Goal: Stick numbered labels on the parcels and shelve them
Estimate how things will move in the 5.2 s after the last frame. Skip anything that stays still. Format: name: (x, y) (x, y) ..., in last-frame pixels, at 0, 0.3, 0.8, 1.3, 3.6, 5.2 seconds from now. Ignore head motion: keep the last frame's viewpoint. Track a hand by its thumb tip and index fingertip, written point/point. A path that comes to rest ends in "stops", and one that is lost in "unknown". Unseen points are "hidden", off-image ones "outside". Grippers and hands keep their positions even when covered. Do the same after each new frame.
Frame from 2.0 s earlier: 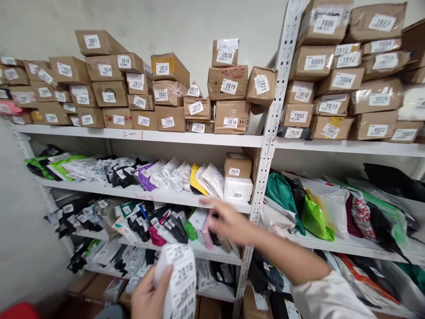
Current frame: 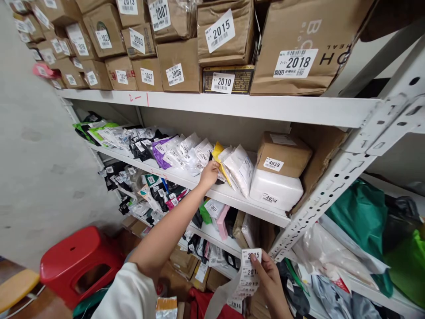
strip of numbered labels: (248, 279) (243, 277) (224, 247) (208, 223) hidden (203, 194)
small black parcel: hidden (214, 159) (209, 161) (211, 161) (213, 169) hidden
left hand: (215, 173)/(221, 166) (219, 169)/(225, 167) (217, 177)/(221, 168) (214, 172)/(214, 162) (214, 173)/(215, 174) (219, 165)/(218, 162)

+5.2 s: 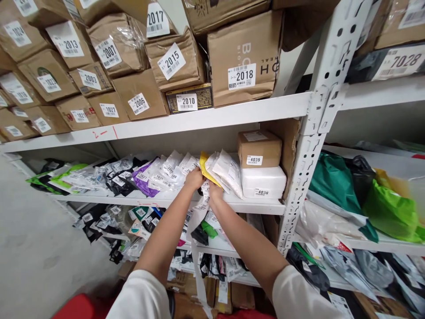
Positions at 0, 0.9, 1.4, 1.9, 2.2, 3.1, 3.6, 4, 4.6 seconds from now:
strip of numbered labels: (200, 211) (203, 217) (198, 212) (206, 215) (211, 226) (204, 205) (201, 202) (203, 205) (213, 210)
yellow mailer bag: (208, 170) (202, 166) (203, 168) (208, 174) (209, 180) (200, 168) stops
left hand: (207, 176)/(205, 173) (198, 179)/(202, 183) (202, 179)/(202, 178) (205, 182)/(202, 181) (205, 175)/(206, 160) (204, 173)/(207, 170) (210, 174)/(209, 172) (210, 173)/(208, 173) (210, 175)/(212, 173)
right hand: (209, 180)/(208, 179) (206, 182)/(204, 184) (203, 181)/(205, 188) (205, 198)/(205, 200) (210, 200)/(208, 202) unknown

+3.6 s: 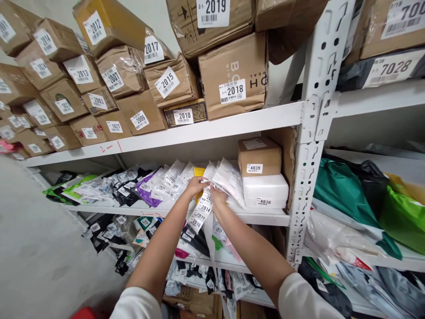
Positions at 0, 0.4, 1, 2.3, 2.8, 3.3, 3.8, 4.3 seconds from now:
strip of numbered labels: (202, 213) (203, 216) (213, 221) (216, 216) (211, 217) (212, 213) (218, 218) (222, 220)
left hand: (210, 183)/(209, 182) (210, 183)/(208, 182) (210, 184)/(212, 182) (215, 179)/(219, 185) (219, 187)/(216, 183) stops

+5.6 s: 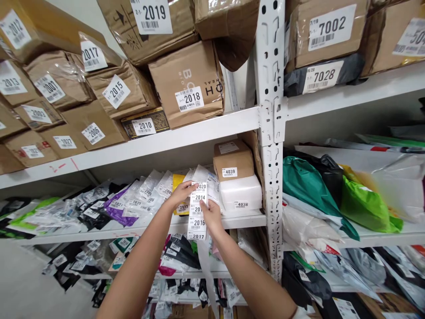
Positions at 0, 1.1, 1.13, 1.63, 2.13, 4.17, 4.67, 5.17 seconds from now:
strip of numbered labels: (197, 213) (202, 222) (201, 224) outside outside (220, 260) (220, 261) (224, 276)
left hand: (199, 186)/(196, 190) (199, 190)/(198, 190) (199, 191)/(198, 191) (186, 199)/(171, 189) outside unknown
right hand: (200, 200)/(198, 199) (203, 207)/(202, 210) (204, 210)/(203, 213) (242, 303)/(242, 311) outside (222, 247)/(223, 252) (221, 244)/(223, 247) unknown

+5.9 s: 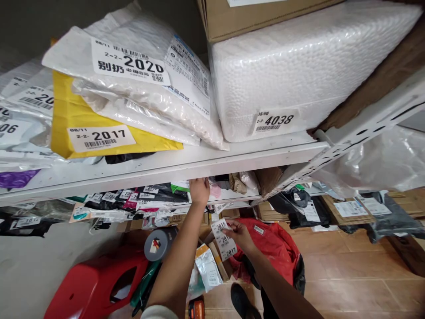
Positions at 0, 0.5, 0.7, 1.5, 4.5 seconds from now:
strip of numbered labels: (224, 239) (230, 231) (229, 231) (231, 222) (239, 212)
left hand: (206, 180)/(204, 176) (206, 195)/(213, 188) (201, 192)/(208, 186) (204, 191)/(209, 187) (233, 181)/(238, 176)
right hand: (224, 231)/(224, 224) (232, 222)/(235, 220) (232, 222)/(234, 219) (233, 219)/(232, 214) (244, 207)/(239, 208)

